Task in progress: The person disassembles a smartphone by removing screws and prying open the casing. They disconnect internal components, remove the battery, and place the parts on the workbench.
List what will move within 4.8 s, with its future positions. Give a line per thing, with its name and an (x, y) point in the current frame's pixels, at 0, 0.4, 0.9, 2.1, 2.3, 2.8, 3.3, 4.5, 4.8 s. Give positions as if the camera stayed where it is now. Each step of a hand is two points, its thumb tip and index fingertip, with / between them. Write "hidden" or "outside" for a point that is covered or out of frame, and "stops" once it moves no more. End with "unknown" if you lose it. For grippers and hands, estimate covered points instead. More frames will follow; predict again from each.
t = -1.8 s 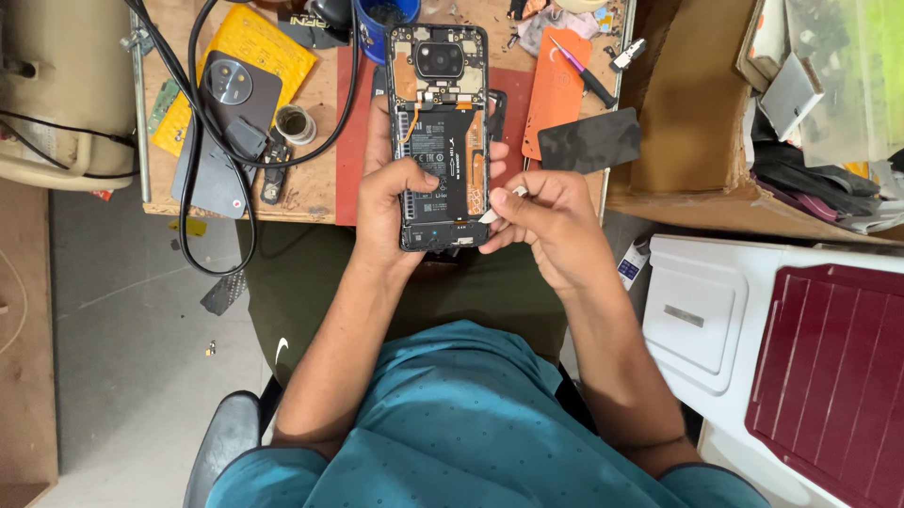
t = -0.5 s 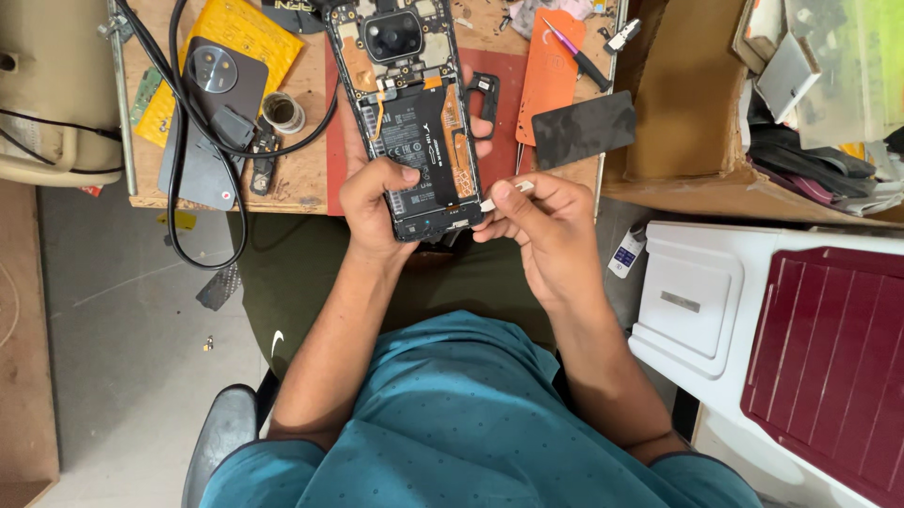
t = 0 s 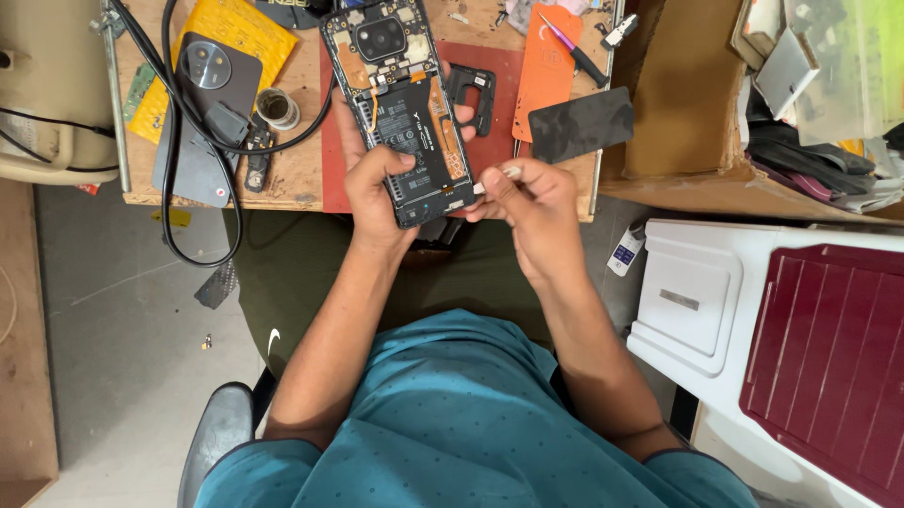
opened smartphone with exposed battery: (398, 110) (394, 114) (347, 134) (382, 157) (387, 165) stops
small white pry blade: (496, 179) (489, 174) (510, 108) (500, 106) stops
small black speaker module: (436, 205) (436, 201) (411, 190) (449, 168) (454, 171) (455, 167) (455, 167) (458, 173) (467, 172)
left hand: (406, 163)/(369, 53) (401, 162)/(362, 61) (355, 159)/(313, 113) (412, 182)/(363, 152) (411, 196)/(389, 228) (448, 216)/(438, 140) (448, 214)/(446, 148) stops
right hand: (491, 171)/(482, 185) (486, 167)/(479, 182) (501, 107)/(494, 103) (448, 207)/(448, 135) (456, 210)/(451, 137) (457, 204)/(455, 133) (460, 211)/(461, 135) (456, 169)/(463, 142) (473, 172)/(471, 139)

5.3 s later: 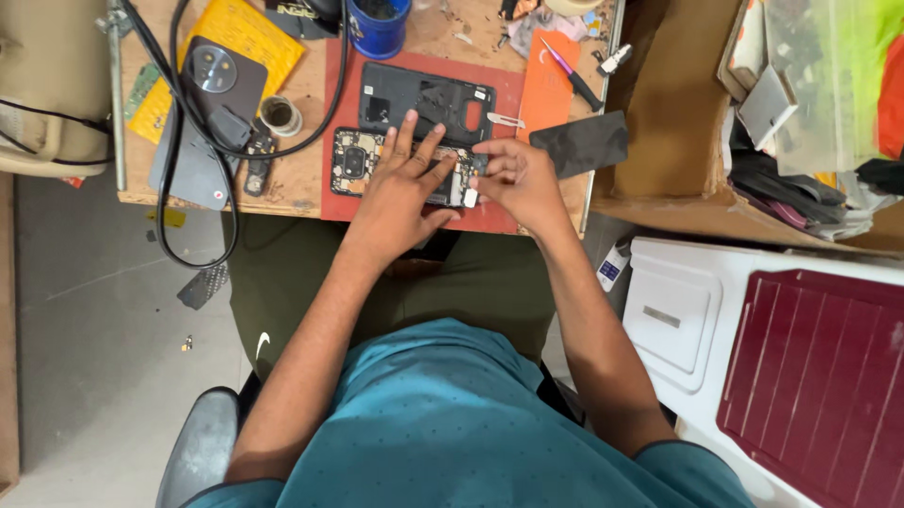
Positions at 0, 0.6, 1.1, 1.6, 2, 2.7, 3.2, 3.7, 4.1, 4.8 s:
small black speaker module: (476, 179) (480, 183) (484, 185) (492, 204) (494, 221) (513, 230) (522, 267) (487, 274) (488, 272) (489, 260)
left hand: (453, 223)/(455, 158) (453, 218)/(455, 158) (455, 218)/(457, 158) (453, 218)/(457, 159) (452, 217)/(455, 158) (491, 256)/(487, 232) (485, 287)/(487, 275) (473, 269)/(468, 269) (460, 247)/(462, 274) (487, 257)/(467, 276)
right hand: (475, 181)/(476, 151) (477, 184)/(486, 153) (484, 189)/(499, 159) (478, 207)/(511, 188) (481, 222)/(519, 214) (507, 240)/(522, 226) (521, 284)/(535, 262) (488, 291)/(507, 233) (492, 286)/(499, 222) (488, 270)/(491, 233)

